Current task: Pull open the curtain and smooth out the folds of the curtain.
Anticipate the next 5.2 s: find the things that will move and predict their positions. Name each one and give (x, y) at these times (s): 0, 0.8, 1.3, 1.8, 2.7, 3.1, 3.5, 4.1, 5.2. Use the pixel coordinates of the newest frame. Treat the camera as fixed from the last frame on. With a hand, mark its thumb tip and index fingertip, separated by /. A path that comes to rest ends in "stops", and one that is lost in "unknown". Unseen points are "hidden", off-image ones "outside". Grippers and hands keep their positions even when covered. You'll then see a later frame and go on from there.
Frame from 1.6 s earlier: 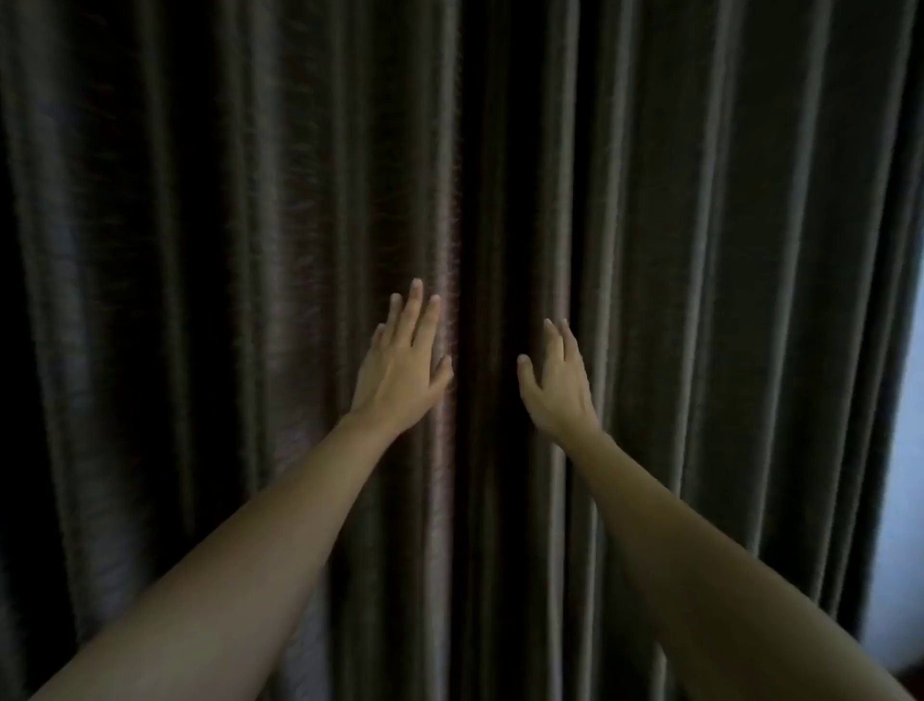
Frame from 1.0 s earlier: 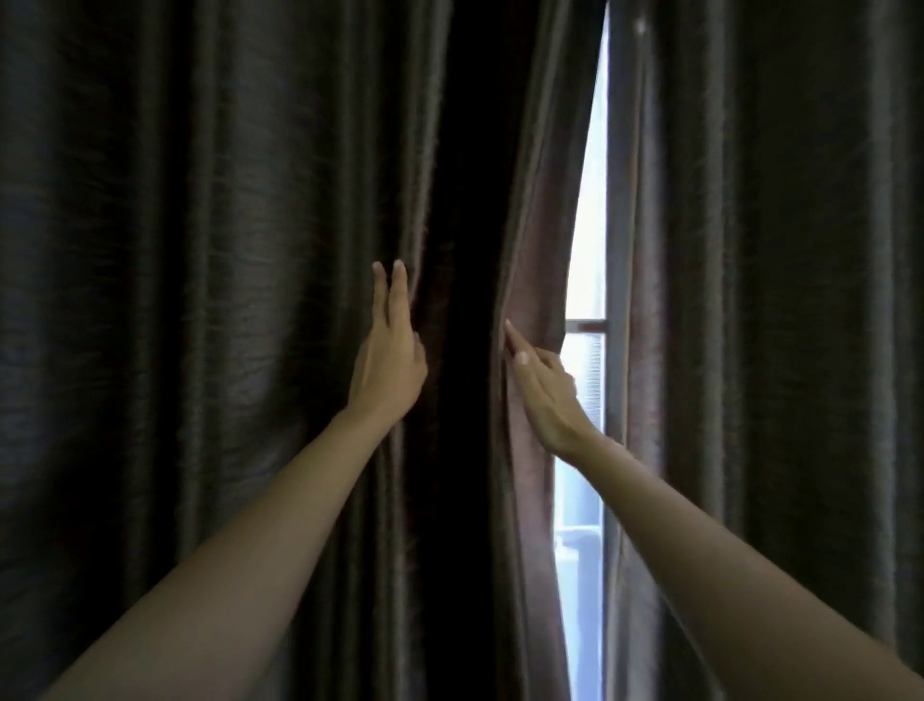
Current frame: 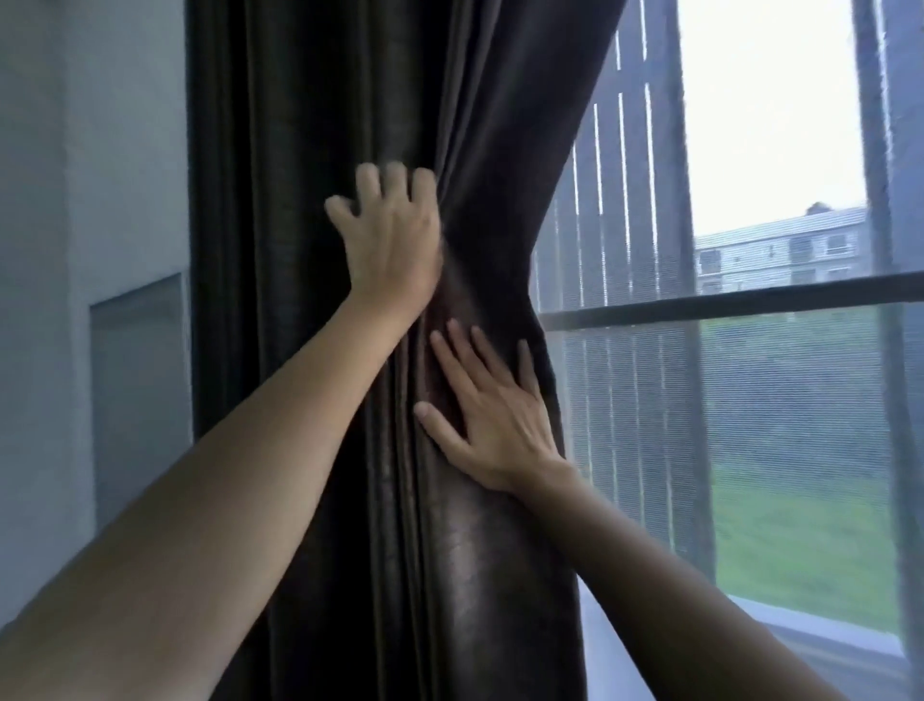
brown curtain panel: (397, 347) (282, 302) (257, 328) (266, 317) (473, 532) stops
left hand: (419, 236)/(412, 205) (250, 272)/(209, 261) (207, 285)/(183, 274) (268, 246)/(261, 158) outside unknown
right hand: (422, 401)/(437, 324) (203, 410)/(241, 341) (186, 413)/(216, 351) (296, 351)/(333, 286) outside outside unknown

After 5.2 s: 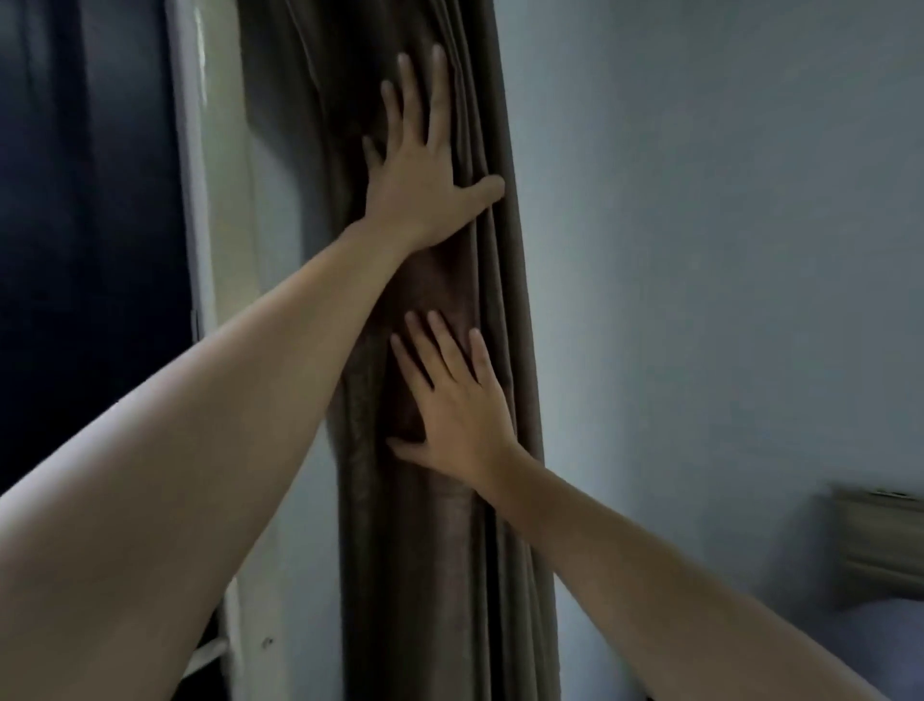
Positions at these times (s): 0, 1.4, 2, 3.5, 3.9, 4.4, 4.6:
brown curtain panel: (440, 318) outside outside outside outside outside outside
left hand: (500, 183)/(432, 60) outside unknown
right hand: (395, 441)/(410, 337) outside unknown

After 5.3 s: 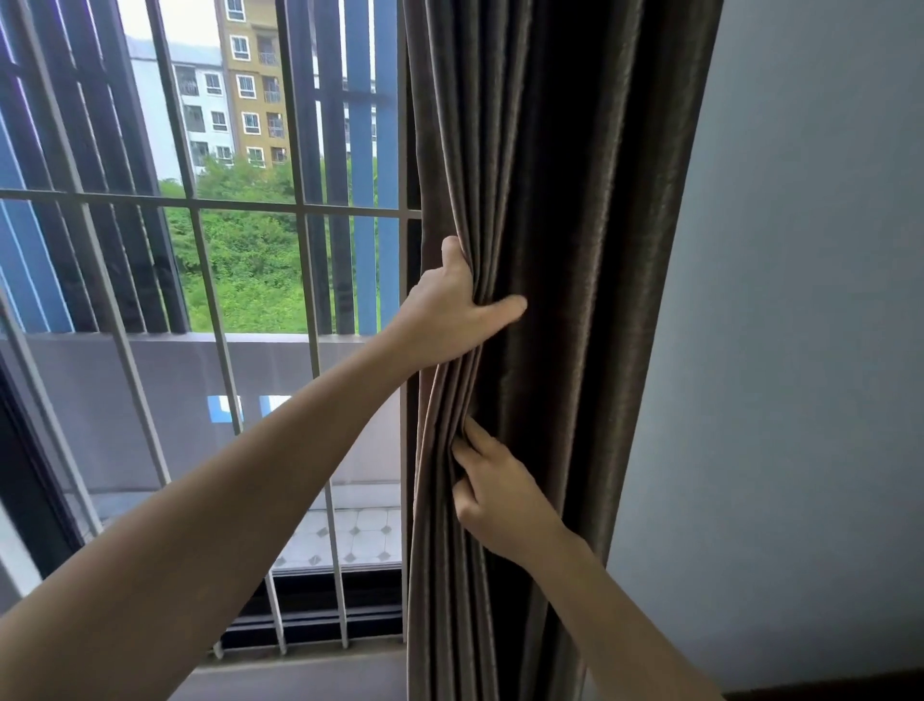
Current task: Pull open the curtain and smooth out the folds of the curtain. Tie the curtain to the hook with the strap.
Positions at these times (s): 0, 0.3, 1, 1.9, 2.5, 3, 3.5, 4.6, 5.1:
brown curtain panel: (534, 332) (529, 327) (536, 313) (533, 319) (493, 323) (508, 308) (509, 312) (534, 323) (662, 335)
left hand: (502, 296)/(469, 251) (477, 296)/(450, 244) (480, 294)/(463, 257) (489, 302)/(458, 242) (492, 297)/(461, 240) (488, 307)/(504, 274) (485, 317)/(512, 291) (528, 272)/(530, 269) (523, 442)/(520, 451)
right hand: (467, 474)/(447, 448) (553, 348)/(544, 305) (487, 433)/(486, 394) (596, 318)/(686, 264) (499, 426)/(479, 399) (536, 335)/(511, 315) (566, 283)/(483, 306) (496, 373)/(512, 331) (621, 356)/(631, 329)

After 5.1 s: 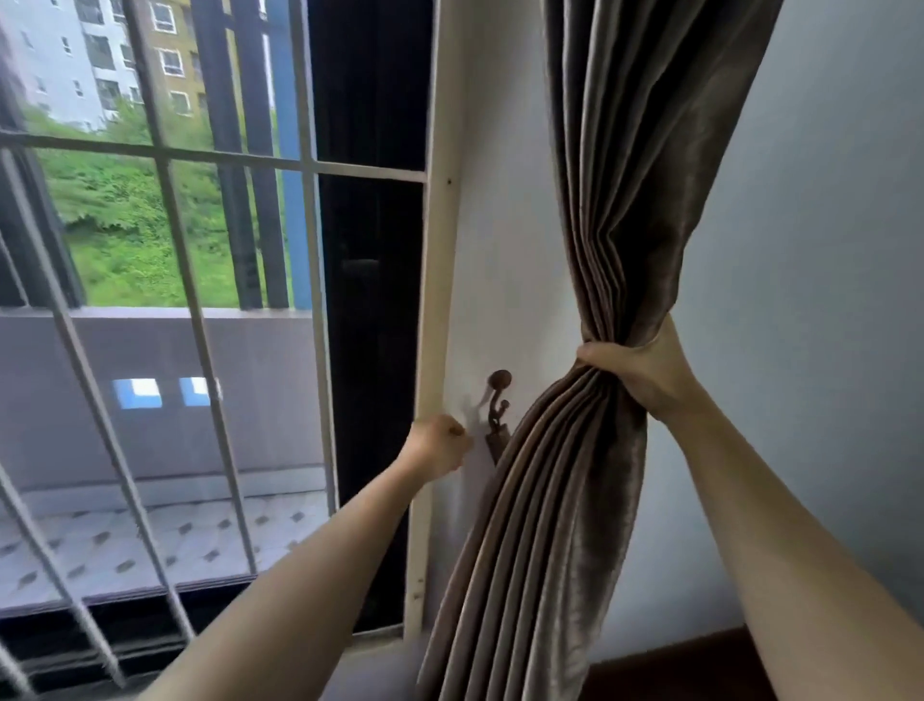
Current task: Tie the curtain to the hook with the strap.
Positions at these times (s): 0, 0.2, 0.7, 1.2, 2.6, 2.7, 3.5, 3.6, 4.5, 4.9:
brown curtain panel: (621, 325) (646, 324) (668, 326) (572, 329) (449, 325) (449, 327) (430, 338) (426, 341) (424, 334) (426, 333)
brown fabric tieback strap: (497, 445) (497, 445) (506, 501) (325, 503) (303, 595) (329, 586) (489, 542) (500, 534) (471, 415) (498, 432)
left hand: (466, 439)/(463, 448) (503, 455)/(489, 458) (487, 452)/(493, 459) (388, 449)/(389, 461) (376, 487)/(394, 487) (401, 482)/(408, 484) (467, 445)/(418, 418) (472, 432)/(403, 401) (468, 400)/(400, 366) (472, 400)/(407, 367)
right hand: (574, 350)/(585, 316) (598, 347)/(609, 302) (621, 341)/(629, 295) (532, 365)/(539, 343) (404, 358)/(439, 302) (402, 352)/(446, 292) (385, 298)/(410, 286) (378, 300)/(404, 290) (483, 423)/(462, 398) (482, 415)/(502, 399)

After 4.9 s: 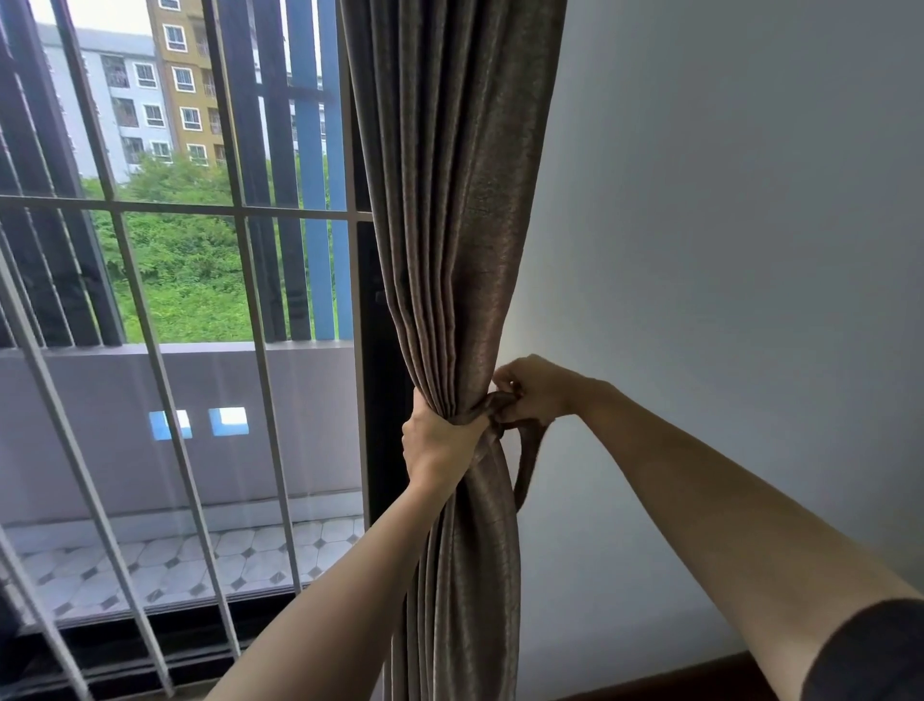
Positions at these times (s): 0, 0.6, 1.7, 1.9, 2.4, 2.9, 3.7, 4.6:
brown fabric tieback strap: (517, 422) (533, 417) (467, 447) (468, 446) (458, 444) (448, 440) (458, 440) (452, 435)
left hand: (492, 403)/(435, 377) (484, 411)/(434, 377) (448, 439)/(461, 393) (451, 433)/(463, 405) (445, 412)/(412, 407) (418, 395)/(382, 405) (431, 416)/(422, 409) (400, 434)/(385, 434)
right hand: (500, 418)/(517, 401) (519, 391)/(526, 395) (450, 470)/(453, 391) (450, 469)/(448, 402) (439, 463)/(445, 405) (443, 456)/(449, 388) (442, 451)/(468, 398) (445, 454)/(483, 407)

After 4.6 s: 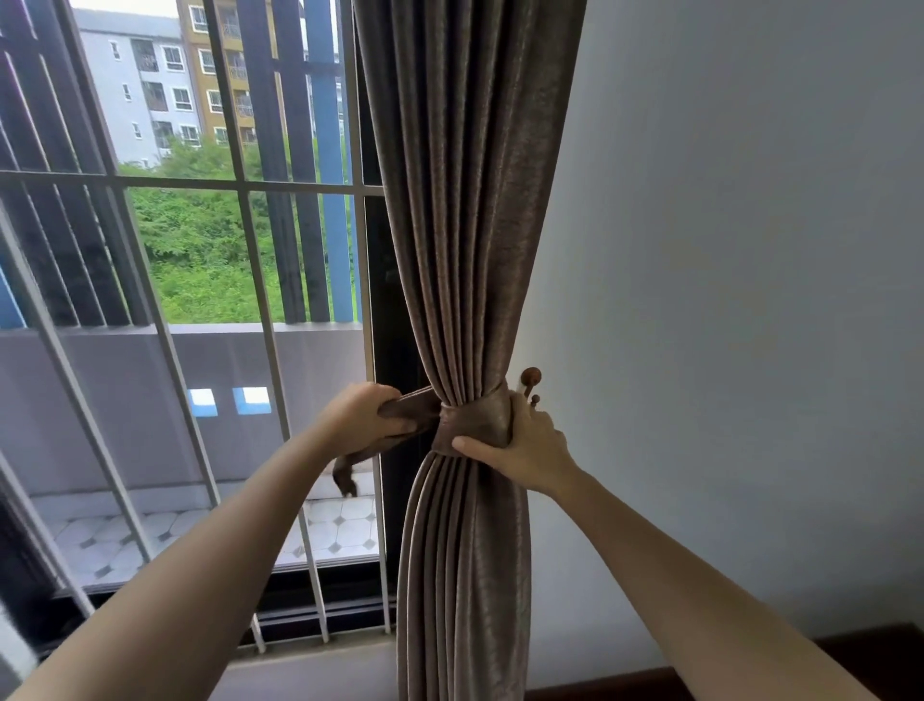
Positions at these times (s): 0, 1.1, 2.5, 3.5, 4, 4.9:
brown curtain panel: (466, 344) (451, 350) (454, 348) (456, 357) (460, 355) (477, 369)
brown fabric tieback strap: (462, 423) (480, 430) (485, 419) (486, 422) (489, 420) (481, 421)
left hand: (408, 421)/(393, 421) (462, 428)/(465, 443) (469, 408)/(451, 400) (471, 406)/(456, 400) (476, 404)/(460, 400) (450, 471)/(448, 456)
right hand: (452, 443)/(495, 395) (479, 465)/(469, 415) (538, 397)/(524, 407) (532, 420)/(526, 409) (531, 408)/(536, 400) (478, 470)/(491, 459)

